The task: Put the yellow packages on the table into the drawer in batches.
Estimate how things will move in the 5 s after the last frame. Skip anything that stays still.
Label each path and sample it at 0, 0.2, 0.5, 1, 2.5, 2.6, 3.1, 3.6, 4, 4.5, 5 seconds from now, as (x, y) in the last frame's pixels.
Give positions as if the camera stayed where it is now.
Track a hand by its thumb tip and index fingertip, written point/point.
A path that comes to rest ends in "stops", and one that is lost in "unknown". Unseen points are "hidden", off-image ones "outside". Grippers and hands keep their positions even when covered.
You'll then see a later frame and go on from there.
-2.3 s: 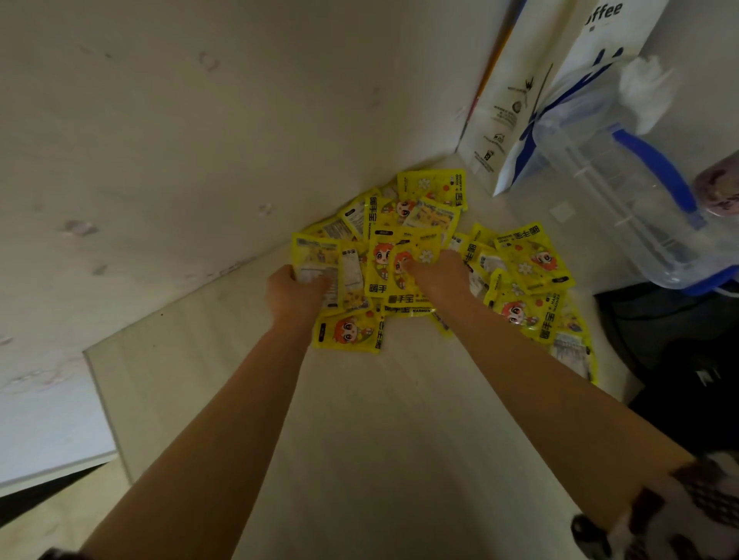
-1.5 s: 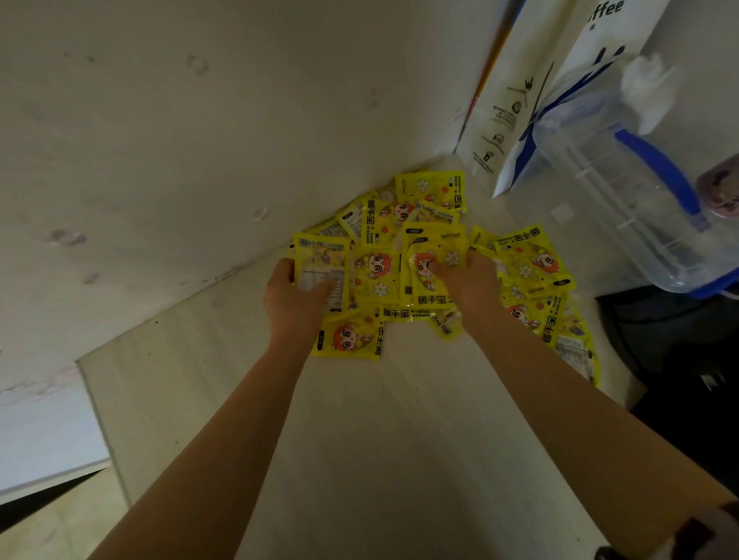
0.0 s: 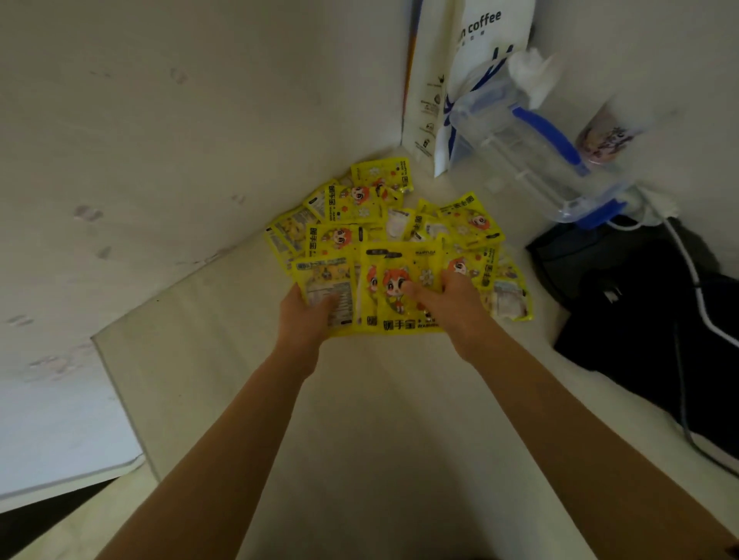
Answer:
bunch of yellow packets, white label up: (328, 291) (342, 338) (345, 409) (421, 546) outside outside outside outside outside outside outside
bunch of yellow cartoon packets: (401, 286) (417, 344) (424, 447) outside outside outside outside outside outside outside outside
left hand: (336, 296)/(331, 281) (345, 344)/(343, 322) (344, 422)/(344, 397) outside/(439, 543) outside outside outside outside outside outside outside
right hand: (403, 282)/(407, 282) (416, 341)/(415, 334) (423, 445)/(424, 439) outside outside outside outside outside outside outside outside

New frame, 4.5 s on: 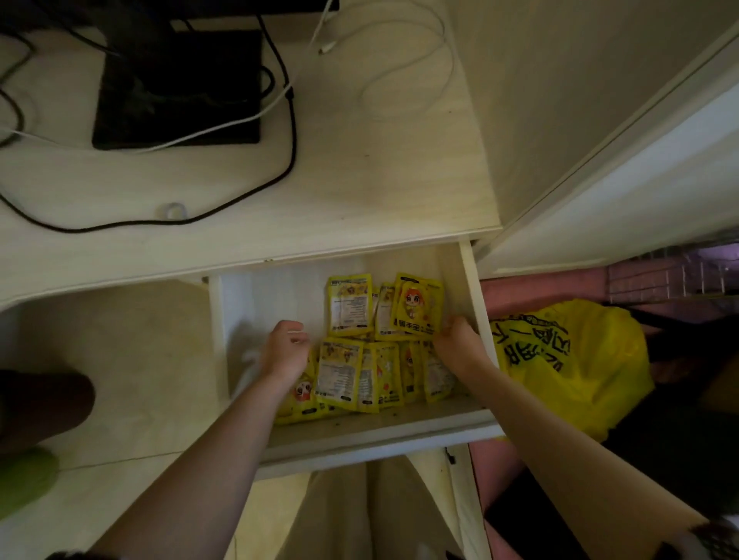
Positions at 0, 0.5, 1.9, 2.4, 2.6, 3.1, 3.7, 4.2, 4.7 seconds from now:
left hand: (305, 340)/(304, 329) (273, 411)/(268, 391) outside outside outside outside outside outside outside
right hand: (437, 334)/(440, 329) (378, 382)/(376, 353) outside outside outside outside outside outside outside

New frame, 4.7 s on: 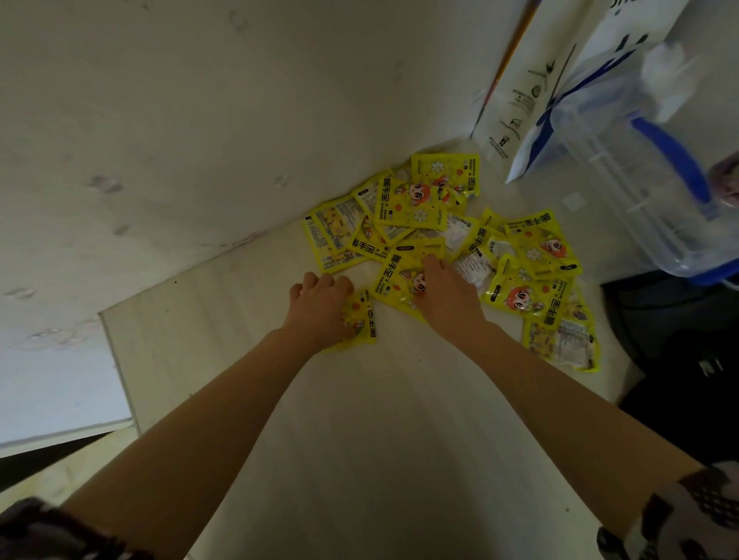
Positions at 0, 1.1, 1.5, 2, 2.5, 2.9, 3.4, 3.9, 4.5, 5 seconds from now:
bunch of yellow cartoon packets: (412, 202) (422, 206) (411, 211) (395, 231) (445, 236) (446, 249) (417, 287) (414, 334) (394, 438) outside
bunch of yellow cartoon packets: (408, 281) (416, 280) (410, 289) (463, 306) (550, 242) (530, 249) (534, 262) (524, 317) (464, 453) outside
left hand: (358, 328)/(349, 287) (419, 204)/(409, 182) (411, 214)/(405, 181) (406, 238)/(387, 213) (456, 234)/(436, 226) (457, 241)/(438, 242) (431, 276)/(407, 276) (424, 323)/(406, 315) (415, 428)/(408, 418) outside
right hand: (412, 296)/(424, 268) (421, 284)/(444, 272) (420, 293)/(434, 276) (460, 314)/(473, 299) (553, 253)/(564, 255) (531, 249)/(551, 254) (528, 265)/(548, 267) (527, 321)/(540, 313) (466, 466)/(475, 451) outside

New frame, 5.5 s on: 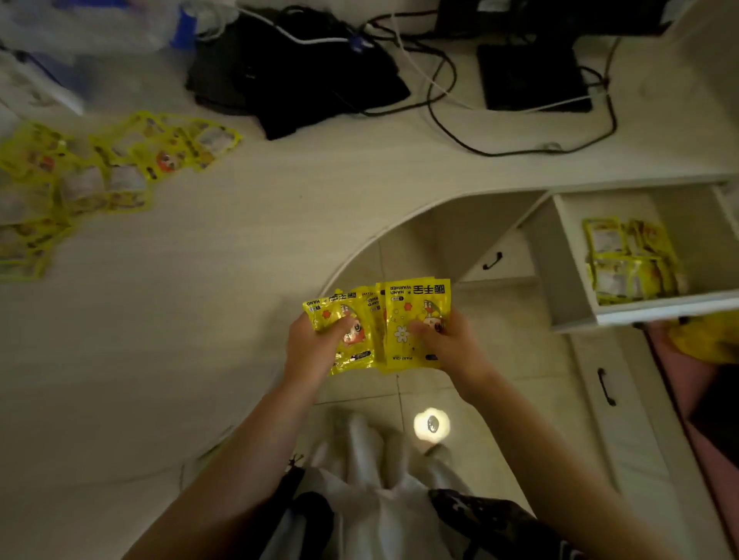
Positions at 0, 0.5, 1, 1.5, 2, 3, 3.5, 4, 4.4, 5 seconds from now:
bunch of yellow cartoon packets: (345, 331) (516, 405) (625, 400) (645, 295) (656, 259) (568, 242) (576, 247) stops
bunch of yellow cartoon packets: (415, 323) (588, 416) (693, 430) (711, 307) (711, 259) (616, 230) (630, 238) stops
left hand: (353, 317)/(347, 309) (523, 393)/(518, 387) (639, 390)/(629, 380) (659, 283)/(637, 280) (661, 246)/(645, 247) (569, 239)/(554, 241) (589, 255)/(579, 253) (629, 257)/(614, 250) (622, 295)/(609, 287) (492, 407)/(480, 399)
right hand: (410, 326)/(410, 312) (598, 420)/(598, 405) (707, 434)/(706, 422) (726, 303)/(719, 296) (721, 252)/(724, 258) (621, 229)/(619, 232) (667, 242)/(664, 246) (700, 235)/(678, 230) (660, 264)/(638, 258) (534, 331)/(515, 326)

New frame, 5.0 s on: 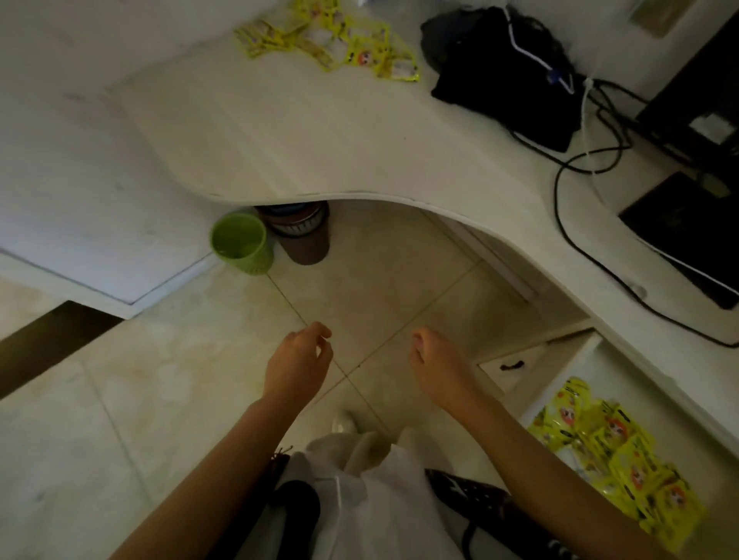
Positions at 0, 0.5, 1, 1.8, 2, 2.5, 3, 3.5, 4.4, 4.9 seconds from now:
bunch of yellow packets, white label up: hidden (332, 49) (332, 49) (332, 49) (332, 49) (339, 46) (334, 65) (324, 70) (359, 60) (349, 62)
bunch of yellow cartoon packets: (366, 54) (366, 54) (366, 54) (366, 54) (366, 54) (366, 52) (365, 65) (363, 56) (391, 83) (388, 87)
left hand: (326, 337)/(329, 330) (291, 250)/(294, 245) (298, 146)/(300, 146) (305, 59)/(308, 61) (315, 48)/(316, 49) (340, 47)/(332, 36) (336, 64)/(327, 47) (321, 63)/(316, 56) (349, 52)/(356, 44) (343, 60)/(345, 48)
right hand: (414, 340)/(412, 331) (357, 244)/(360, 238) (352, 134)/(353, 133) (358, 56)/(362, 57) (365, 46)/(368, 46) (365, 45)/(370, 32) (370, 59)/(372, 44) (361, 47)/(366, 38) (389, 70)/(395, 65) (388, 76)/(391, 68)

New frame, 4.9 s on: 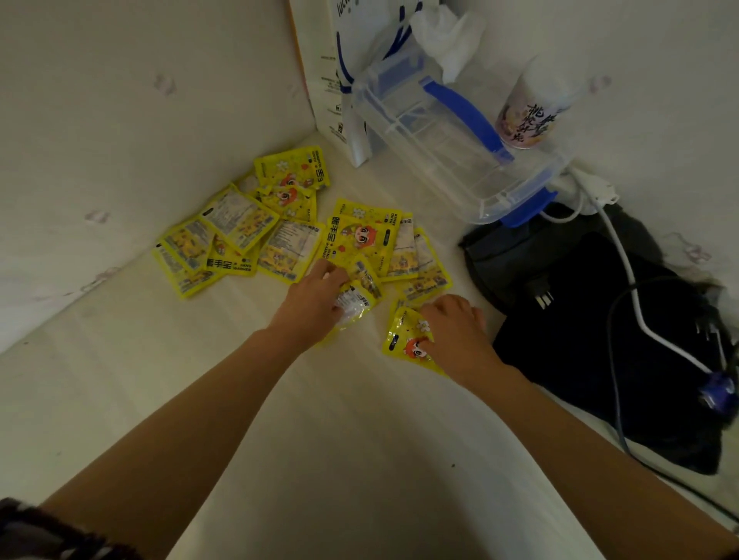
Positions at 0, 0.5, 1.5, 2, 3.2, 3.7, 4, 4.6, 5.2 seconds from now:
bunch of yellow packets, white label up: (350, 299) (338, 279) (355, 253) (345, 305) (290, 508) outside outside outside outside
bunch of yellow cartoon packets: (416, 341) (416, 325) (416, 263) (442, 306) (396, 523) outside outside outside outside
left hand: (340, 308)/(343, 280) (327, 284)/(331, 255) (348, 250)/(346, 226) (339, 302)/(323, 290) (288, 508)/(285, 489) outside outside outside outside
right hand: (417, 338)/(419, 310) (408, 324)/(421, 304) (405, 257)/(417, 252) (431, 302)/(445, 285) (382, 526)/(404, 505) outside outside outside outside

